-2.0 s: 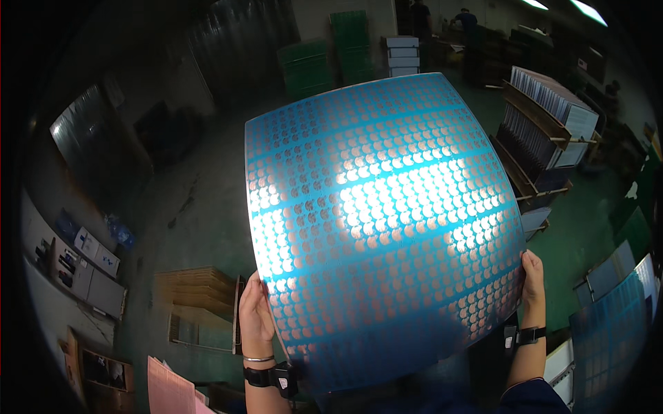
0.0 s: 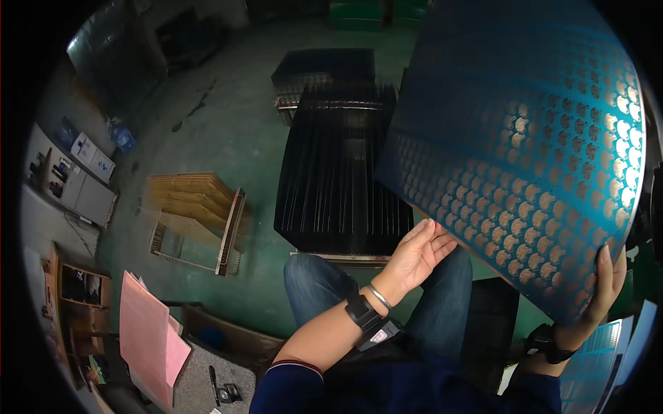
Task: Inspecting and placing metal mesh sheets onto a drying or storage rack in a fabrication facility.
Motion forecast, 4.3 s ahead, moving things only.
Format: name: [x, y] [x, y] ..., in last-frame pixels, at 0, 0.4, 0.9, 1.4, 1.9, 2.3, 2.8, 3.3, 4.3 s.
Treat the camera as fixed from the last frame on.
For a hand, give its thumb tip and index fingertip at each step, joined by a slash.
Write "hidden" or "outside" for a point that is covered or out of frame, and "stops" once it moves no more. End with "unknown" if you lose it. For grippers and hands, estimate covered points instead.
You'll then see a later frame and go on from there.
blue copper-patterned sheet: [523, 155] [462, 153] [403, 175] [400, 171] [397, 173] [390, 158] [388, 149] [388, 152] hidden
left hand: [426, 217]/[438, 225] [399, 231]/[403, 236] [379, 263]/[382, 265] [377, 258]/[381, 261] [373, 257]/[376, 261] [375, 256]/[373, 270] [356, 204]/[354, 190] [350, 206]/[348, 192] [353, 209]/[349, 209]
right hand: [605, 248]/[599, 223] [524, 223]/[521, 205] [423, 229]/[427, 203] [419, 214]/[422, 188] [413, 213]/[416, 187] [410, 200]/[420, 162] [402, 201]/[412, 162] [401, 201]/[413, 164] [391, 224]/[387, 198]

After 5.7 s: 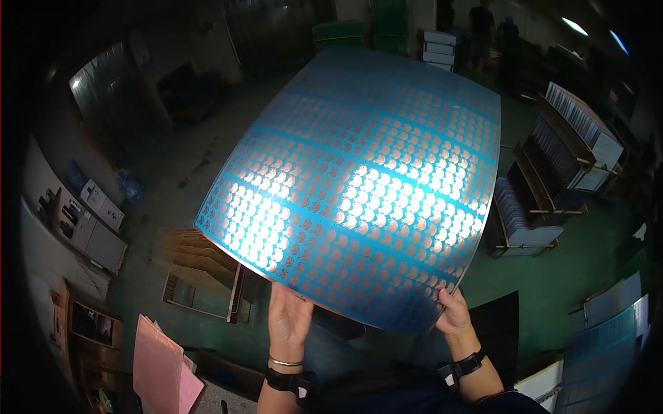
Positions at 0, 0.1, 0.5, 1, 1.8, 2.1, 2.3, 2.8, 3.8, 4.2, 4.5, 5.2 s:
blue copper-patterned sheet: [363, 186] [364, 187] [393, 220] [396, 225] [355, 159] [379, 268] [377, 240] [365, 248] [403, 226] [399, 223] [382, 202] [379, 181]
left hand: [256, 285]/[268, 263] [288, 277]/[292, 260] [258, 282]/[264, 270] [237, 293]/[242, 290] [184, 273]/[189, 265] [197, 232]/[204, 228] [195, 241]/[204, 236] [234, 264]/[245, 252] [270, 281]/[279, 285] [258, 281]/[270, 288] [249, 287]/[261, 297] [253, 290]/[264, 300]
right hand: [441, 292]/[439, 273] [437, 301]/[433, 281] [530, 259]/[531, 236] [530, 266]/[533, 242] [540, 206]/[537, 196] [536, 198]/[536, 189] [519, 204]/[516, 199] [513, 232]/[508, 235] [524, 284]/[524, 265] [516, 285]/[511, 268] [519, 285]/[507, 291] [503, 292]/[494, 289]

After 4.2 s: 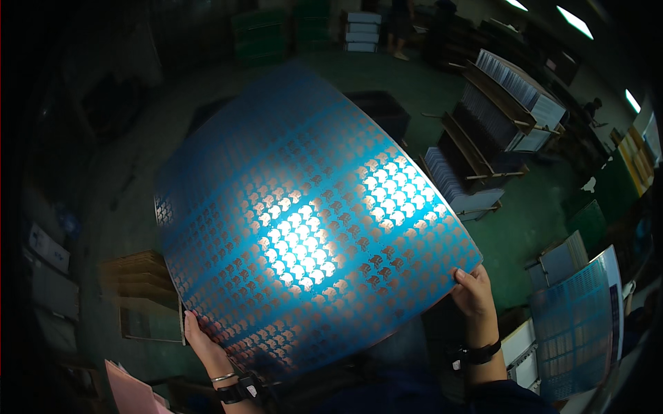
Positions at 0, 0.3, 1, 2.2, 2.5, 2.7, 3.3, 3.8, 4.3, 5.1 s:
blue copper-patterned sheet: [309, 223] [287, 200] [281, 177] [364, 187] [375, 189] [384, 204] [417, 99] [323, 143] [286, 199] [291, 194]
left hand: [185, 309]/[198, 314] [179, 317]/[193, 324] [181, 321]/[194, 328] [223, 306]/[237, 314] [237, 287]/[253, 293] [236, 266]/[253, 274] [249, 225]/[249, 218] [284, 244]/[273, 228] [273, 249]/[273, 230] [271, 251]/[271, 233]
right hand: [459, 271]/[450, 251] [463, 266]/[450, 273] [447, 272]/[437, 270] [478, 279]/[472, 274] [494, 278]/[488, 274] [505, 291]/[499, 274] [537, 234]/[538, 207] [388, 209]/[385, 195] [321, 237]/[320, 222] [307, 211]/[302, 177]

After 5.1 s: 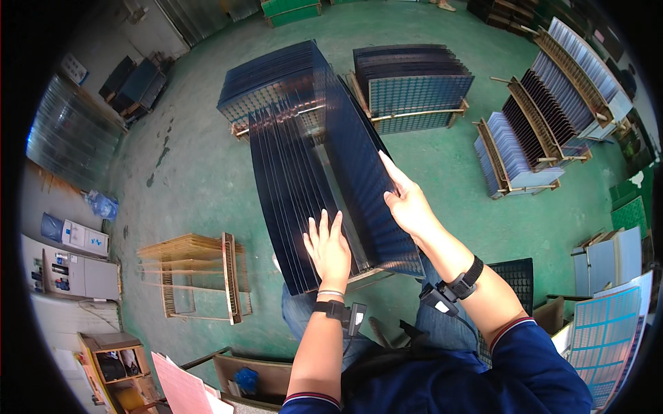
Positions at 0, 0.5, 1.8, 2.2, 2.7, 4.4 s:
blue copper-patterned sheet: [368, 176] [345, 176] hidden hidden hidden hidden
left hand: [337, 234]/[338, 215] [346, 234]/[345, 211] [353, 231]/[338, 209] [351, 232]/[341, 211] [355, 238]/[348, 222] [201, 290]/[212, 273]
right hand: [387, 197]/[381, 155] [373, 194]/[354, 153] [356, 214]/[345, 190] [355, 217]/[365, 195] [360, 221]/[357, 205] [559, 225]/[551, 210]

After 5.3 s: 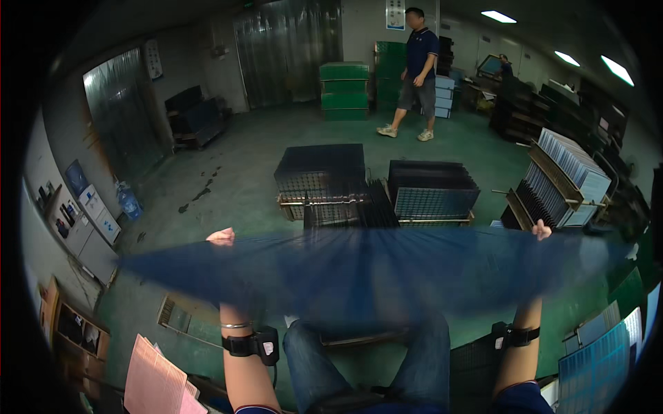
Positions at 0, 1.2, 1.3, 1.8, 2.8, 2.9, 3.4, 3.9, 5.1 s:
blue copper-patterned sheet: [378, 267] [369, 233] [371, 232] [378, 230] [460, 197] [472, 198] [429, 220] [390, 254] hidden
left hand: [225, 256]/[224, 246] [286, 295]/[286, 282] [284, 295]/[284, 281] [269, 295]/[271, 284] [387, 277]/[400, 271] [411, 281]/[419, 277] [400, 307]/[407, 308] [386, 328]/[395, 335] [353, 296]/[353, 284]
right hand: [543, 226]/[540, 219] [482, 303]/[475, 291] [494, 299]/[486, 290] [487, 327]/[484, 321] [550, 283]/[541, 275] [558, 290]/[553, 273] [480, 301]/[478, 287] [421, 300]/[420, 280] [377, 291]/[374, 269]

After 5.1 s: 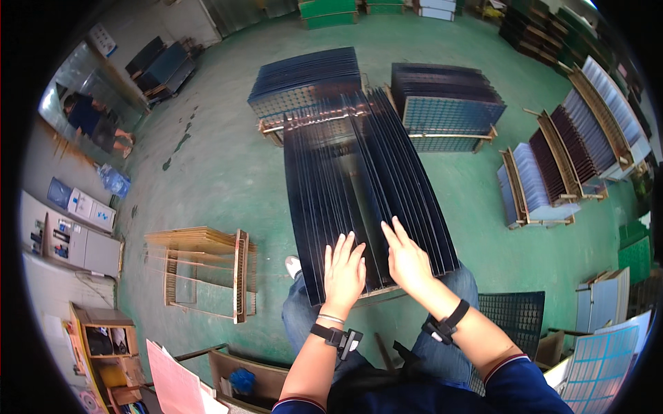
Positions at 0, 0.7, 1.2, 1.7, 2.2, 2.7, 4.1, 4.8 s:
blue copper-patterned sheet: hidden [363, 193] [499, 175] [455, 243] [455, 249] [459, 257] [430, 187] [414, 222]
left hand: [362, 261]/[362, 245] [366, 257]/[363, 238] [356, 254]/[354, 242] [280, 281]/[298, 284] [252, 295]/[269, 292] [246, 298]/[260, 296] [200, 319]/[218, 270] [234, 293]/[244, 281]
right hand: [393, 255]/[387, 225] [381, 248]/[388, 248] [643, 257]/[636, 243] [588, 294]/[573, 278] [587, 297]/[562, 275] [583, 294]/[555, 275] [545, 265]/[537, 266] [583, 275]/[582, 260]

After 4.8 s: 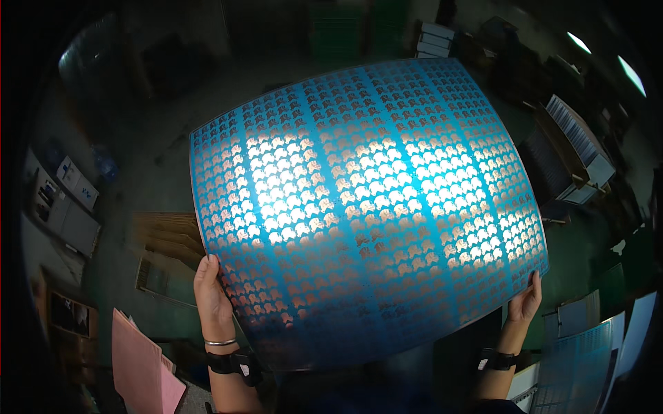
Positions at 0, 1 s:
blue copper-patterned sheet: [368, 207] [362, 230]
left hand: [212, 255]/[222, 248] [207, 269]/[214, 270]
right hand: [535, 274]/[533, 260] [529, 289]/[527, 273]

